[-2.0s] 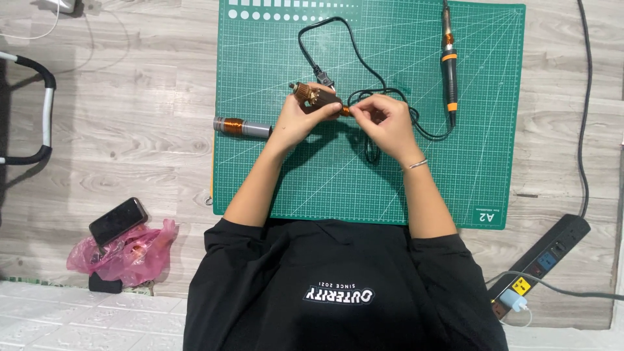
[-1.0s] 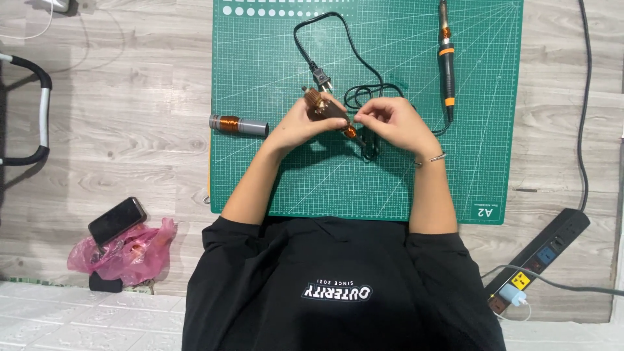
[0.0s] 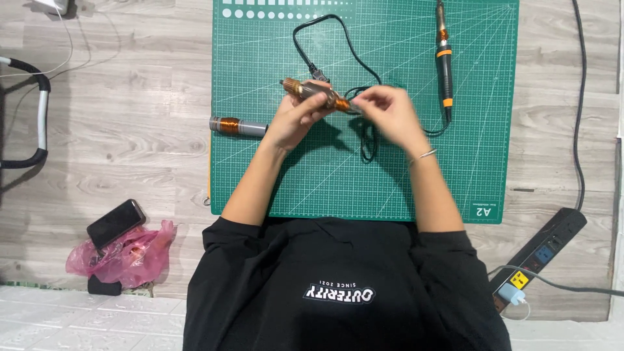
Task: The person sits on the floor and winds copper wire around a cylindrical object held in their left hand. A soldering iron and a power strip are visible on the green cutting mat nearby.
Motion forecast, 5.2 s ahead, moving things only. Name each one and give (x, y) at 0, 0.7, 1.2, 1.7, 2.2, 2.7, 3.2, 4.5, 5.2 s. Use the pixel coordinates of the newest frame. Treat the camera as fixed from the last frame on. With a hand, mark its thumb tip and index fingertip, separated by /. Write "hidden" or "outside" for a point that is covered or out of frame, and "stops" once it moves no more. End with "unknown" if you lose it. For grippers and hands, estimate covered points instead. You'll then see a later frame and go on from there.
motor armature with copper windings: (317, 95) (310, 84) (326, 110) (308, 86) (325, 106) (322, 97) (321, 103) (317, 95) (316, 94)
left hand: (321, 96)/(324, 87) (326, 82)/(322, 72) (331, 116)/(337, 103) (326, 86)/(321, 76) (330, 114)/(337, 99) (339, 105)/(333, 88) (324, 107)/(331, 94) (338, 100)/(329, 87) (340, 102)/(330, 89)
right hand: (358, 101)/(355, 100) (347, 130)/(348, 132) (368, 102)/(366, 103) (352, 118)/(350, 120) (362, 115)/(361, 116) (357, 111)/(358, 115) (353, 120)/(350, 122) (351, 110)/(350, 110) (348, 113)/(350, 110)

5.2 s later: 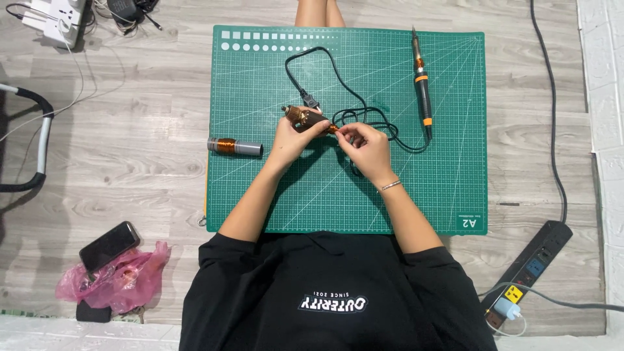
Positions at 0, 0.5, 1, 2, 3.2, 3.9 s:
motor armature with copper windings: (309, 119) (313, 121) (313, 121) (327, 135) (304, 117) (309, 118)
left hand: (331, 126)/(321, 114) (332, 128)/(324, 115) (334, 128)/(326, 114) (341, 146)/(338, 133) (319, 120)/(314, 111) (330, 122)/(318, 107)
right hand: (339, 135)/(340, 132) (341, 133)/(342, 130) (343, 129)/(343, 131) (358, 146)/(359, 149) (537, 154)/(551, 153) (349, 125)/(344, 120)

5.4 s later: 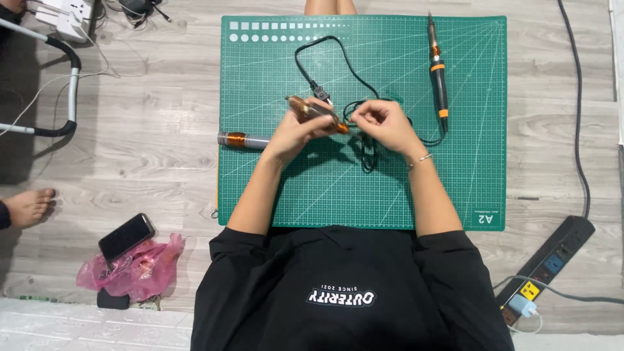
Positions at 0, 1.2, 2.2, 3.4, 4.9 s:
motor armature with copper windings: (318, 114) (316, 106) (325, 119) (327, 118) (328, 125)
left hand: (329, 120)/(328, 109) (320, 103)/(323, 95) (343, 127)/(337, 114) (342, 123)/(341, 112) (346, 135)/(344, 122)
right hand: (355, 119)/(355, 121) (342, 115)/(342, 117) (352, 128)/(353, 126) (356, 119)/(357, 119) (362, 132)/(361, 132)

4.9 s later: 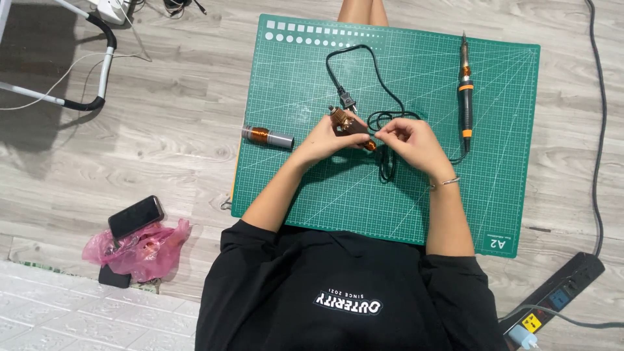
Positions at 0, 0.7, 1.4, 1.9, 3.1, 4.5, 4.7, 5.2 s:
motor armature with copper windings: (351, 128) (342, 109) (348, 117) (349, 120) (342, 117) (353, 134) (358, 138) (333, 112)
left hand: (368, 140)/(366, 126) (357, 107)/(350, 97) (358, 117)/(360, 108) (368, 126)/(363, 114) (360, 120)/(353, 109) (364, 141)/(365, 130) (374, 150)/(371, 137) (347, 112)/(344, 103)
right hand: (383, 139)/(382, 139) (372, 120)/(373, 119) (380, 127)/(379, 125) (385, 129)/(388, 130) (371, 132)/(375, 134) (378, 147)/(375, 147) (385, 152)/(385, 153) (412, 207)/(404, 199)

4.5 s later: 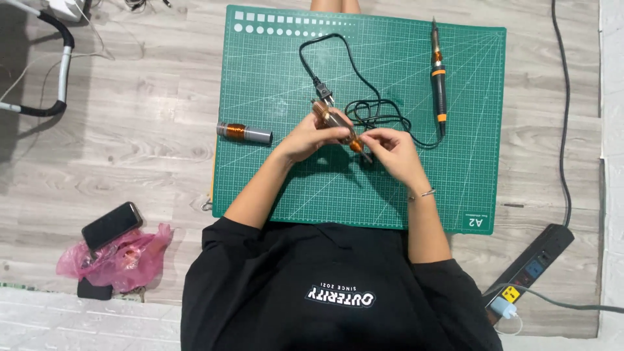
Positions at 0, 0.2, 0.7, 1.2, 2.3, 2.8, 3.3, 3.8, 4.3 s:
motor armature with copper windings: (337, 126) (342, 130) (314, 105) (319, 108) (345, 127) (327, 115) (322, 109) (330, 115) (328, 112)
left hand: (348, 133)/(349, 121) (359, 141)/(356, 128) (329, 104)/(325, 95) (324, 108)/(325, 99) (350, 126)/(349, 117) (332, 115)/(333, 104) (333, 112)/(329, 100) (351, 123)/(343, 107) (349, 117)/(341, 103)
right hand: (363, 138)/(360, 138) (371, 143)/(371, 144) (401, 196)/(393, 188) (531, 186)/(536, 180) (544, 194)/(539, 198) unknown

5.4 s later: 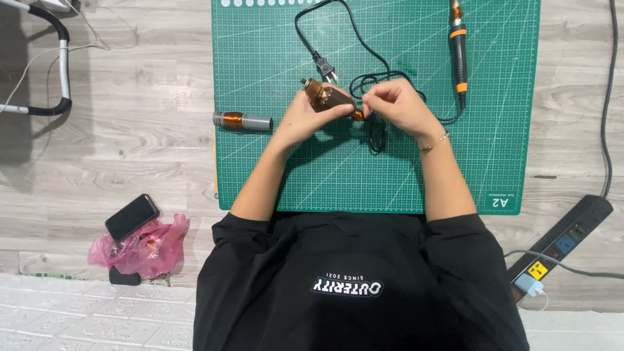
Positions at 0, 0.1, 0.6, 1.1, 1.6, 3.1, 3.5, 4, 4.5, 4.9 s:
motor armature with copper windings: (332, 99) (329, 93) (323, 81) (328, 89) (328, 89) (328, 89) (327, 83) (336, 101) (321, 78) (337, 95)
left hand: (353, 111)/(348, 97) (352, 103)/(346, 89) (327, 77)/(334, 74) (347, 92)/(340, 81) (335, 87)/(341, 82) (345, 92)/(345, 82) (328, 77)/(341, 73) (353, 111)/(353, 97) (331, 75)/(331, 62) (340, 92)/(349, 91)
right hand: (363, 97)/(366, 113) (362, 100)/(362, 115) (359, 90)/(355, 103) (366, 103)/(364, 116) (365, 94)/(365, 109) (363, 105)/(360, 115) (363, 90)/(356, 99) (361, 103)/(365, 119) (351, 93)/(342, 96) (366, 94)/(368, 108)

